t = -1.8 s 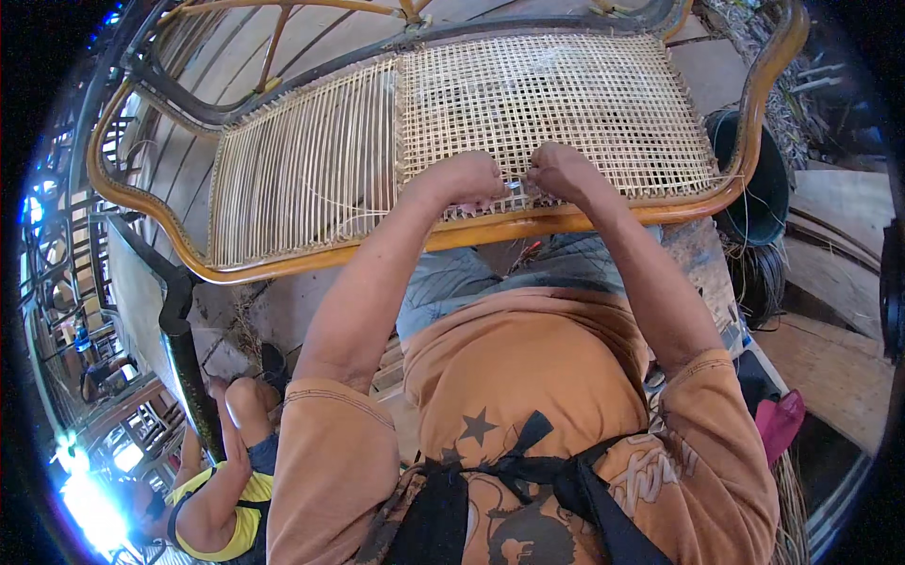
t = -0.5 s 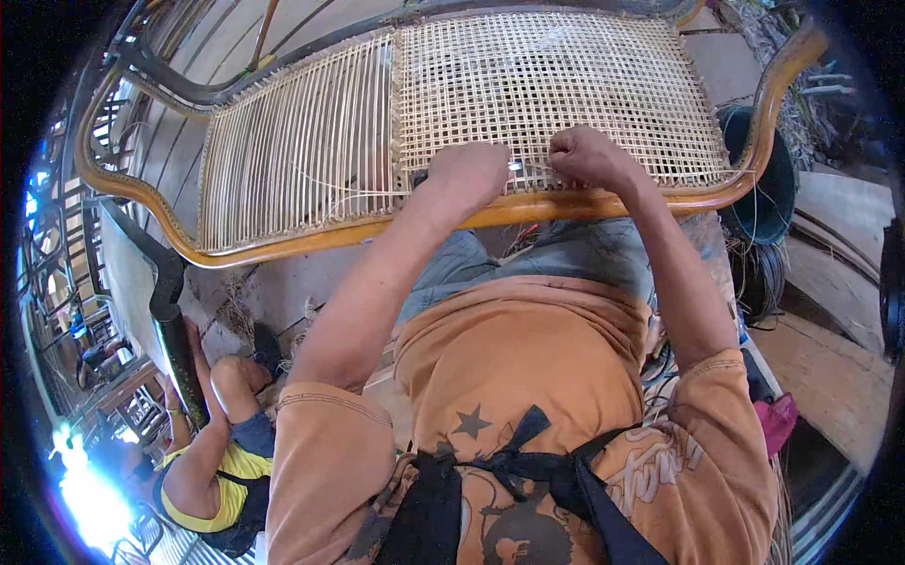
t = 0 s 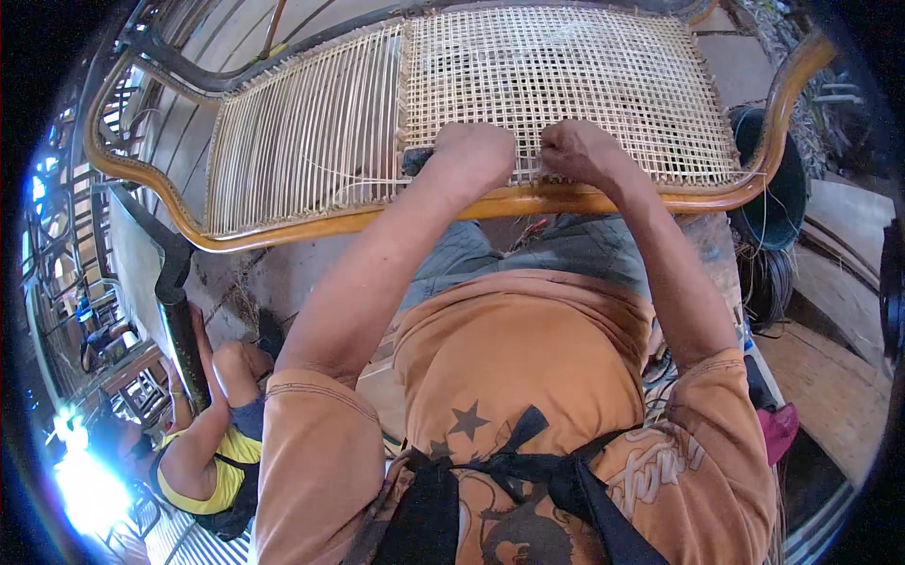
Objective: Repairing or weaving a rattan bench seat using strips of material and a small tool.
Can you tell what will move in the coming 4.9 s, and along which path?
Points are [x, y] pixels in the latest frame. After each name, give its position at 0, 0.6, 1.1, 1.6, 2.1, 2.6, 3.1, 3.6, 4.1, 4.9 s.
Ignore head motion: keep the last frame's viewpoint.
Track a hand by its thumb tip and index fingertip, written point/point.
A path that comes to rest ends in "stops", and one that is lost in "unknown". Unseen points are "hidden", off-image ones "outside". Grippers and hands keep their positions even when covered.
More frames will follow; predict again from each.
small knife with dark handle: [421, 161] [401, 178] [407, 171] [390, 181] [382, 184] [381, 190] [368, 190] [370, 182] [369, 187] [445, 167]
left hand: [493, 161]/[488, 161] [512, 169]/[473, 169] [499, 166]/[474, 167] [493, 170]/[465, 170] [489, 169]/[460, 172] [484, 168]/[454, 172] [478, 169]/[441, 170] [484, 168]/[446, 175] [476, 173]/[446, 172] [472, 165]/[471, 165]
right hand: [545, 154]/[552, 152] [545, 155]/[548, 155] [538, 152]/[548, 155] [527, 155]/[543, 156] [538, 148]/[550, 160] [533, 151]/[542, 152] [538, 154]/[548, 159] [545, 156]/[552, 162] [536, 153]/[546, 152] [554, 154]/[551, 145]

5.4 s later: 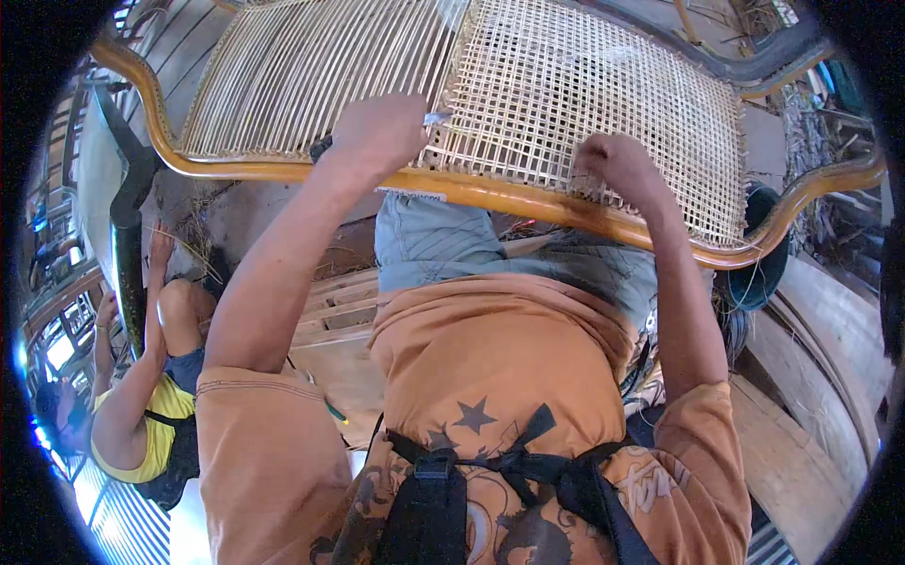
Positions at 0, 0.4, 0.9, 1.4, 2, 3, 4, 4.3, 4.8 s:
small knife with dark handle: [424, 121] [372, 149] [409, 138] [503, 152] [408, 153] [375, 148] [380, 145] [385, 134] [364, 146]
thin rattan strip: [574, 169] [536, 146] [532, 147] [519, 148] [539, 155] [519, 151] [513, 150] stops
left hand: [412, 127]/[405, 119] [483, 138]/[468, 132] [496, 150]/[484, 151] [497, 156]/[480, 154] [501, 153]/[487, 144] [496, 157]/[458, 149] [496, 159]/[461, 151] [480, 147]/[456, 147] [483, 158]/[445, 148]
right hand: [582, 157]/[585, 155] [537, 139]/[544, 137] [540, 151]/[549, 151] [527, 144]/[539, 145] [546, 159]/[550, 159] [532, 152]/[536, 153] [520, 151]/[529, 149] [521, 148]/[531, 149] [526, 146]/[528, 145]

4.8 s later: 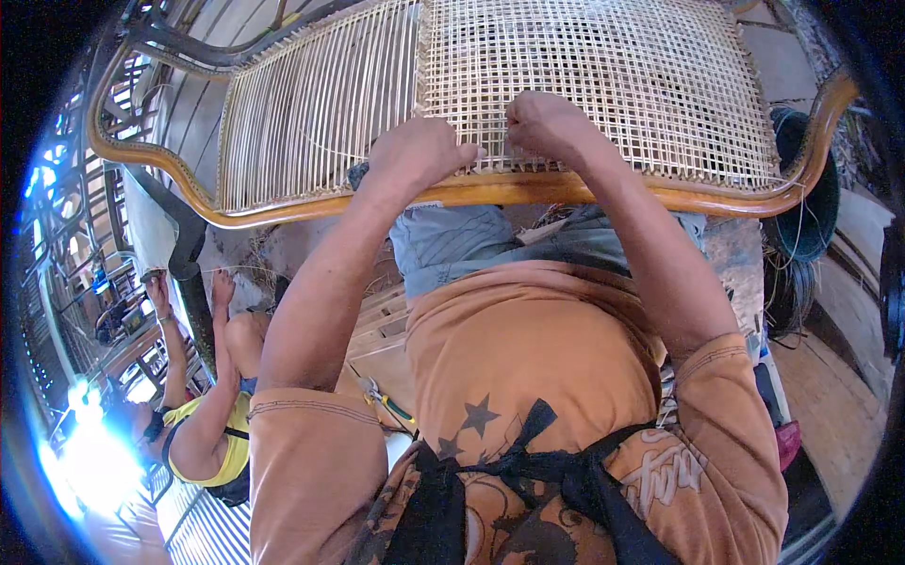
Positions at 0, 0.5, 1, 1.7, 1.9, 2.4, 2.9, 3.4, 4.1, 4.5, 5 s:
small knife with dark handle: [359, 174] [353, 159] [348, 177] [350, 184] [452, 151] [459, 136] [425, 130] [411, 115] [359, 165] [367, 166] [364, 177]
thin rattan strip: [501, 137] [490, 135] [504, 143] [495, 146] [491, 139] [500, 132] [500, 135] [442, 121] [473, 134] [476, 134] [472, 141]
left hand: [471, 155]/[437, 154] [447, 144]/[431, 146] [463, 155]/[432, 158] [456, 155]/[428, 159] [446, 152]/[427, 156] [457, 144]/[452, 142] [419, 141]/[411, 138] [405, 126]/[396, 128] [430, 146]/[426, 148] [435, 146]/[432, 146] [447, 152]/[432, 153]
right hand: [515, 130]/[519, 128] [506, 132]/[520, 129] [516, 131]/[526, 132] [502, 135]/[515, 134] [499, 131]/[517, 128] [514, 130]/[515, 125] [513, 133]/[521, 128] [446, 124]/[451, 121] [474, 128]/[487, 127] stops

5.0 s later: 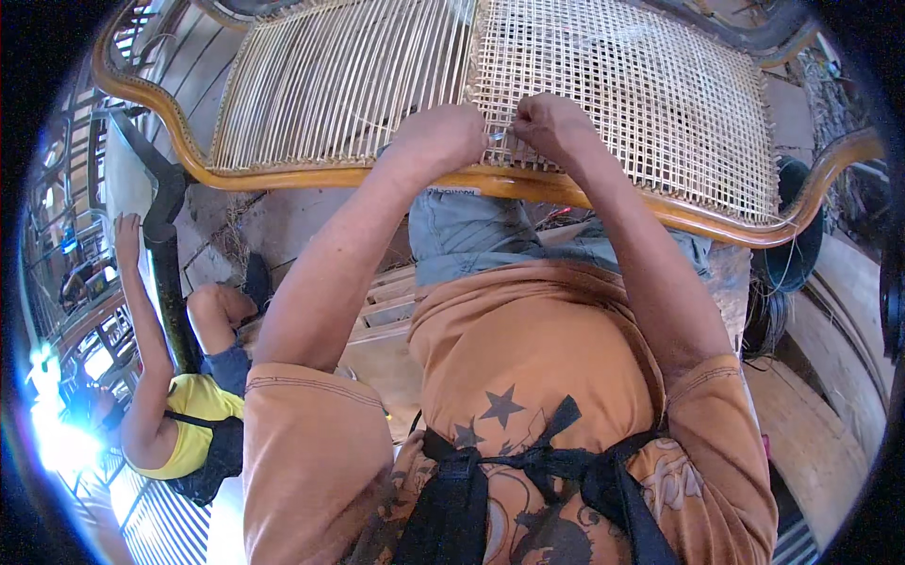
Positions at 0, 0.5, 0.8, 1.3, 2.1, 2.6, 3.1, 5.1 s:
small knife with dark handle: [387, 151] [396, 148] [395, 153] [392, 134] [476, 140] [371, 139] [376, 134] [375, 150]
left hand: [482, 141]/[463, 139] [486, 143]/[470, 140] [479, 135]/[470, 138] [474, 139]/[459, 138] [471, 141]/[448, 146] [468, 135]/[453, 138] [455, 130]/[445, 132] [457, 136]/[446, 135]

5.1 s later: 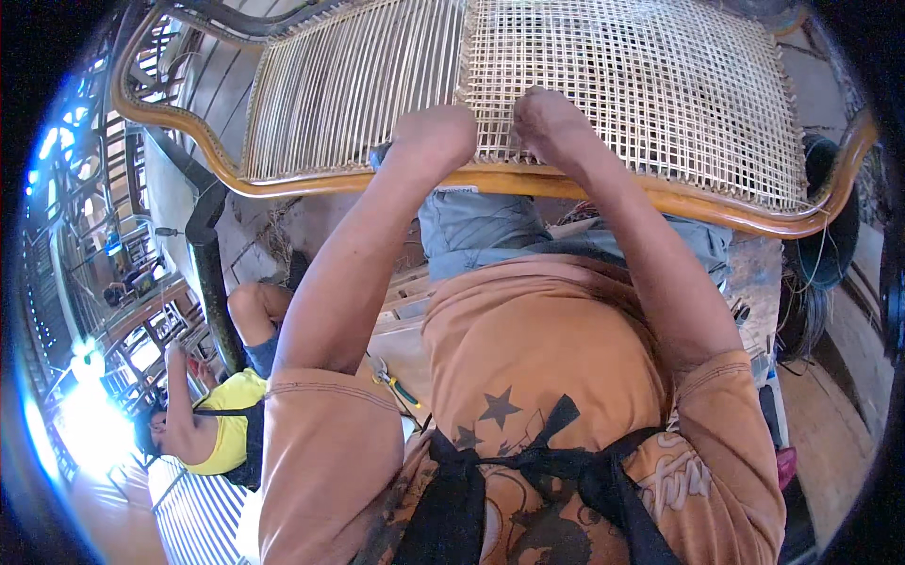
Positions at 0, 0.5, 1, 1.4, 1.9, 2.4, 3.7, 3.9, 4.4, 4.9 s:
small knife with dark handle: [382, 155] [357, 163] [355, 159] [356, 171] [357, 177] [444, 125] [615, 156] [611, 156] [590, 156] [579, 146]
thin rattan strip: [509, 138] [495, 131] [498, 133] [499, 134] [494, 138] [485, 136] [460, 137] stops
left hand: [458, 135]/[450, 135] [442, 128]/[428, 132] [448, 128]/[429, 132] [465, 144]/[432, 150] [467, 144]/[429, 146] [452, 131]/[445, 123] [462, 139]/[446, 138] stops
right hand: [524, 128]/[526, 126] [510, 127]/[509, 120] [510, 128]/[516, 125] [513, 128]/[518, 125] [512, 130]/[513, 121] [512, 126]/[515, 114] [617, 170]/[636, 166] [620, 167]/[637, 167] [598, 167]/[618, 167] [590, 156]/[609, 156]

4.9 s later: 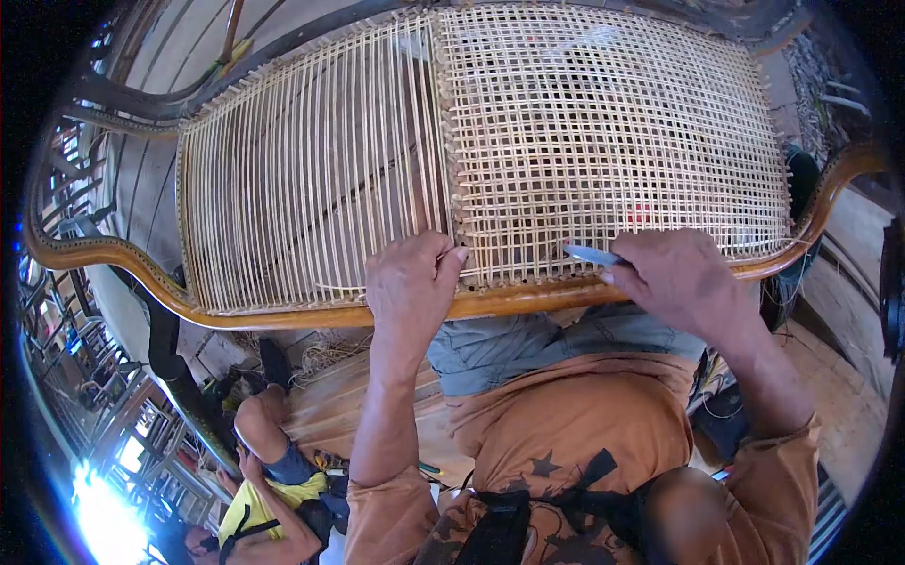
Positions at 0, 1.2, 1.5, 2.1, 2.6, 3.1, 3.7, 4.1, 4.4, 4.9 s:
small knife with dark handle: [601, 257] [546, 261] [543, 253] [619, 288] [644, 294] [669, 284] [683, 277] [655, 279] [648, 287] [567, 280]
thin rattan strip: [452, 250] [459, 253] [459, 250] [450, 250] [436, 253] [434, 255] [431, 277] stops
left hand: [457, 251]/[442, 254] [456, 249]/[444, 255] [454, 249]/[443, 255] [449, 249]/[442, 256] [442, 250]/[432, 256] [442, 250]/[430, 255] [579, 254]/[584, 240] [588, 257]/[606, 238] [601, 297]/[602, 256] [525, 298]/[506, 253]
right hand: [616, 273]/[631, 264] [564, 277]/[580, 265] [560, 264]/[578, 254] [617, 312]/[612, 292] [635, 308]/[625, 291] [667, 300]/[655, 278] [687, 291]/[672, 283] [658, 297]/[647, 286] [645, 313]/[637, 281] [568, 302]/[554, 261]

